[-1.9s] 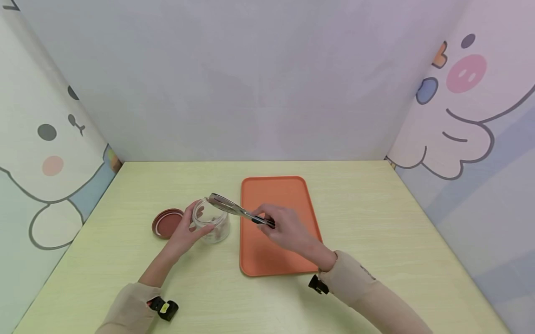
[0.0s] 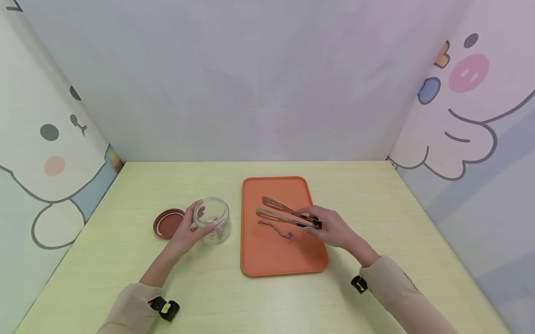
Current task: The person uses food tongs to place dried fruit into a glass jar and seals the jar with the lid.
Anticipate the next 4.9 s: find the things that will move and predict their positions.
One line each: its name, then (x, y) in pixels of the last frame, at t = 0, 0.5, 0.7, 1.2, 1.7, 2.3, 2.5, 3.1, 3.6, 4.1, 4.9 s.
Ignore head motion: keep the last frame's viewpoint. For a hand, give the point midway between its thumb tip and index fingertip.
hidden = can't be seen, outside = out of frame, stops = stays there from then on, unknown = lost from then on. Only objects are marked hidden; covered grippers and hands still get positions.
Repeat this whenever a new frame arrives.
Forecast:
metal food tongs: (290, 215) (291, 226) (290, 226) (290, 225) (289, 226) (294, 216) (297, 213) (296, 199) (278, 198) (255, 207) (240, 210)
wavy dried fruit strip: (266, 223) hidden hidden hidden (265, 221) (269, 208) (272, 204) (268, 189) (246, 188) (223, 200) (211, 204)
right hand: (301, 224) (303, 233) (302, 233) (301, 232) (300, 231) (303, 225) (305, 222) (306, 209) (288, 206) (266, 215) (251, 218)

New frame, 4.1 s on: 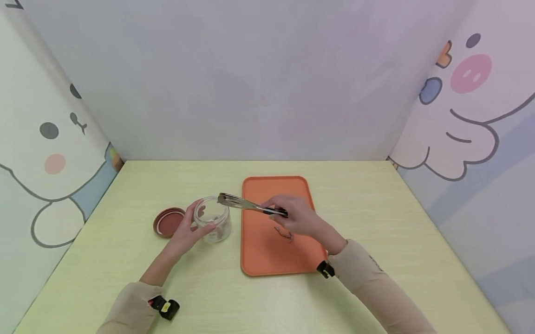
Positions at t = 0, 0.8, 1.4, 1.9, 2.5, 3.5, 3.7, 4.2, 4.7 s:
metal food tongs: (255, 207) (240, 209) (262, 201) (290, 213) (310, 230) (306, 237) (306, 236) (307, 230) (304, 220)
wavy dried fruit strip: (223, 199) (211, 204) hidden hidden hidden hidden hidden hidden hidden
curved dried fruit strip: (282, 234) (282, 234) (282, 234) (282, 234) (282, 234) (282, 232) (283, 230) (281, 222) (275, 210)
right hand: (266, 215) (251, 217) (271, 211) (300, 221) (322, 240) (317, 245) (317, 245) (318, 239) (314, 229)

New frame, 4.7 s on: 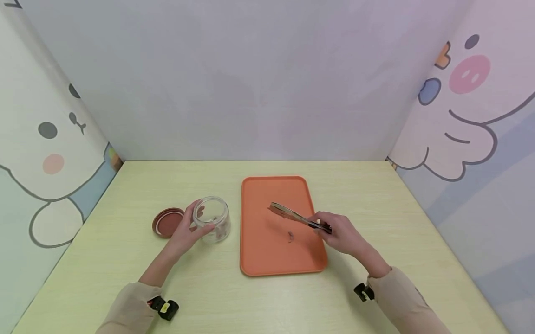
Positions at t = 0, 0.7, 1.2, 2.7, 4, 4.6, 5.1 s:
metal food tongs: (303, 220) (282, 204) (258, 198) (274, 201) (322, 242) stops
curved dried fruit strip: (274, 210) (251, 195) (224, 190) hidden hidden hidden hidden
right hand: (313, 230) (292, 215) (270, 208) (284, 211) (334, 252) stops

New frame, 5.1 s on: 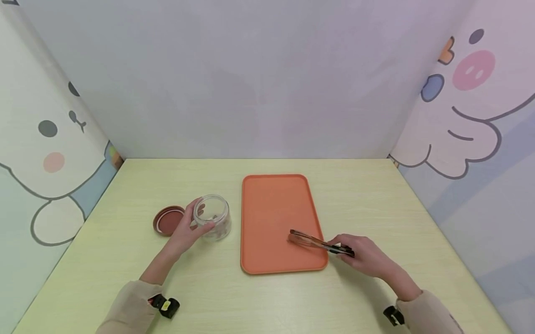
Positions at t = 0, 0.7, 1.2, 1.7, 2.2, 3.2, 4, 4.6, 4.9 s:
metal food tongs: (323, 244) (321, 241) (318, 223) (301, 205) (269, 202) (235, 203) (247, 197) (275, 199) (295, 198)
small dried fruit piece: (293, 236) (291, 231) (287, 212) (268, 195) (236, 195) (204, 199) hidden hidden hidden
right hand: (335, 255) (332, 251) (329, 234) (311, 216) (281, 212) (247, 210) (257, 207) (283, 210) (300, 209)

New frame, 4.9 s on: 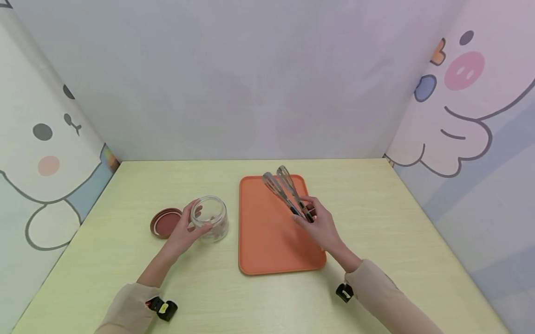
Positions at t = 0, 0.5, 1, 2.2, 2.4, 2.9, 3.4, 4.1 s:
metal food tongs: (292, 198) (321, 197) (344, 202) (352, 220) (352, 222) (351, 224) stops
right hand: (297, 209) (323, 206) (348, 209) (358, 223) (357, 224) (355, 226) (355, 225) (339, 211)

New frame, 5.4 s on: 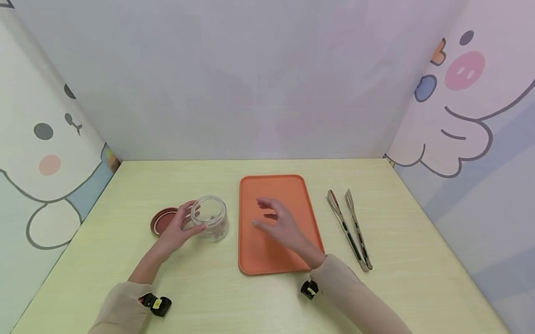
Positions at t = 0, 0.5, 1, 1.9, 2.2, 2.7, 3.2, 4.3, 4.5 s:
left hand: (197, 215) (195, 216) (195, 216) (183, 211) (164, 209) (158, 223) (159, 226) stops
right hand: (254, 212) (237, 206) (228, 211) (220, 216) (219, 216) (215, 218) (211, 219) stops

